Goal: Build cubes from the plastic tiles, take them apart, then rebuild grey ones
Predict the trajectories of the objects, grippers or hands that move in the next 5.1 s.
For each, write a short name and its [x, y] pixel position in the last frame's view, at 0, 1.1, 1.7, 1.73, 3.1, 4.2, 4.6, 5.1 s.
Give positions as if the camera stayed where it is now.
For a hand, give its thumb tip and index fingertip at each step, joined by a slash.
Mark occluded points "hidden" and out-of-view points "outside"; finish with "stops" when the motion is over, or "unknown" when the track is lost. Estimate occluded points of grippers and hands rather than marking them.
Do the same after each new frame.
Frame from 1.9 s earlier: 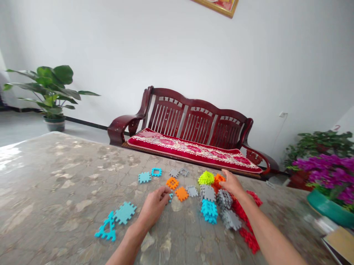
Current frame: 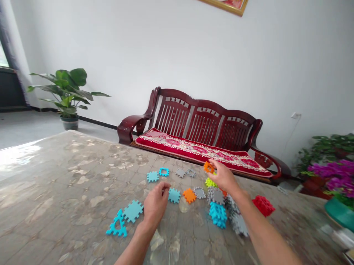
teal square tile: [133, 211] [133, 211] [133, 211] [133, 211] [133, 211] hidden hidden [179, 204]
blue triangle tile: [117, 225] [117, 225] [117, 225] [117, 225] [117, 225] hidden hidden [173, 211]
left hand: [166, 190]/[169, 189] [165, 190]/[170, 189] [165, 190]/[170, 189] [165, 190]/[170, 189] [167, 192]/[173, 191] [169, 212]/[166, 192] [191, 194]/[188, 182] [198, 192]/[195, 179]
right hand: [210, 174]/[207, 161] [200, 193]/[194, 183] [185, 200]/[180, 188] [185, 200]/[181, 187] [206, 201]/[202, 192] [190, 225]/[182, 223] [195, 223]/[187, 224] [197, 218]/[191, 222]

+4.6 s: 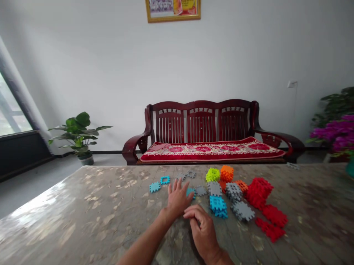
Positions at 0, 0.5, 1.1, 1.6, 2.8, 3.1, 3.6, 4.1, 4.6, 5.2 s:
solid grey square tile: [184, 177] [180, 178] [179, 191] stops
grey cut-out tile: [191, 174] [192, 177] [189, 183] [189, 183] [188, 182] [189, 183] [190, 188] [189, 191] [184, 191] [235, 182]
teal square tile: hidden [182, 205] [176, 211] stops
teal square tile: [155, 187] [155, 187] [151, 189] [163, 194] [165, 193] hidden hidden hidden [165, 193] [165, 193]
blue square frame tile: [165, 180] [165, 180] [167, 181] [172, 188] stops
blue triangle tile: hidden [177, 213] [165, 217] stops
left hand: [192, 194]/[188, 183] [200, 191]/[196, 179] [173, 182]/[170, 175] [166, 193]/[164, 185] [163, 195]/[168, 190] stops
right hand: [193, 219]/[184, 221] [194, 214]/[187, 219] [193, 215]/[187, 219] [192, 217]/[186, 219] [194, 184]/[187, 174] [194, 186]/[189, 178] [193, 183]/[189, 176] [190, 187]/[186, 185] [186, 195]/[182, 185] [240, 188]/[229, 174]

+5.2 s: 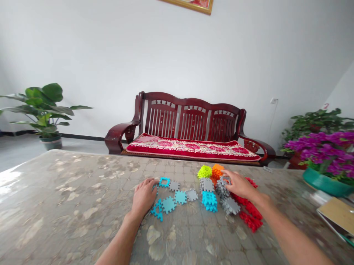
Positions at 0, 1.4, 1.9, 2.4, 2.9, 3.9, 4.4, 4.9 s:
solid grey square tile: [174, 186] [194, 173] [204, 182] stops
teal square tile: [168, 205] [168, 205] [168, 205] [168, 205] [168, 205] [163, 213] [167, 205] [174, 203]
teal square tile: [180, 197] [180, 197] [180, 197] [179, 199] [179, 197] [167, 210] [167, 203] [174, 202]
right hand: [229, 185]/[220, 171] [191, 178]/[189, 164] [206, 184]/[202, 172] [179, 205]/[173, 193] [182, 203]/[175, 187] [169, 218]/[163, 207] [176, 208]/[166, 198] [179, 207]/[174, 202]

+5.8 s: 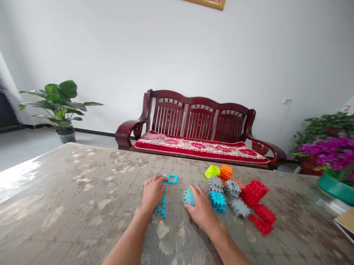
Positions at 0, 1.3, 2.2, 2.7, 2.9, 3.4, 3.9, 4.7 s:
teal square tile: [188, 198] [186, 201] [187, 201] [190, 198] [189, 200] [186, 200] [184, 206] [190, 215]
teal square tile: [189, 196] [186, 200] [188, 200] [191, 197] [189, 198] [186, 199] [184, 204] [191, 213]
teal square tile: hidden [163, 186] [167, 182] [180, 192] [183, 195] [185, 198] [184, 203] [190, 212]
left hand: [163, 184]/[167, 180] [160, 183]/[162, 178] [167, 182]/[169, 176] [178, 195]/[183, 182] [181, 198]/[184, 181] [185, 200]/[187, 184] [185, 200]/[186, 185] [158, 178]/[160, 175]
right hand: [190, 204]/[189, 186] [185, 207]/[183, 190] [188, 205]/[188, 186] [189, 201]/[191, 183] [188, 203]/[189, 184] [186, 205]/[185, 187] [182, 210]/[180, 188] [190, 222]/[185, 200]

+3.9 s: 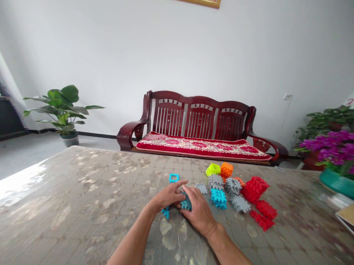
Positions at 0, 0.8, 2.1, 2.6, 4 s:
teal square tile: [186, 203] [195, 214] [215, 222] [217, 220] [226, 221]
teal square tile: [186, 202] [194, 211] [209, 217] [210, 217] [214, 218]
teal square tile: [185, 200] [192, 209] [207, 214] [208, 215] [211, 216]
blue square frame tile: [174, 177] [174, 177] [174, 177] [174, 177] [187, 195]
blue triangle tile: [166, 213] [166, 213] [170, 202] [177, 191] [190, 203]
left hand: [186, 198]/[188, 183] [160, 178]/[161, 175] [162, 198]/[165, 196] [169, 187]/[171, 177] [180, 200]/[181, 200]
right hand: [184, 207]/[181, 186] [192, 219]/[187, 198] [212, 215]/[206, 213] stops

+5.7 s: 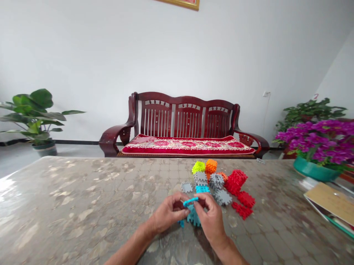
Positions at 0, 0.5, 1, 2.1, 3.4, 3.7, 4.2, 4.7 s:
blue square frame tile: [191, 201] [188, 199] [202, 191] stops
blue triangle tile: [181, 222] [181, 222] [179, 211] [181, 202] [203, 190] stops
left hand: [190, 211]/[190, 208] [178, 204]/[186, 201] [184, 223]/[183, 203] [176, 207]/[177, 201] [164, 196]/[168, 194] [164, 197]/[169, 196] [168, 201]/[174, 193] [169, 201]/[176, 194]
right hand: [196, 201]/[194, 199] [190, 210]/[185, 207] [210, 195]/[207, 193] [201, 204]/[197, 198] [214, 193]/[207, 189] [216, 195]/[206, 187] [215, 194]/[207, 190] [215, 196]/[207, 191]

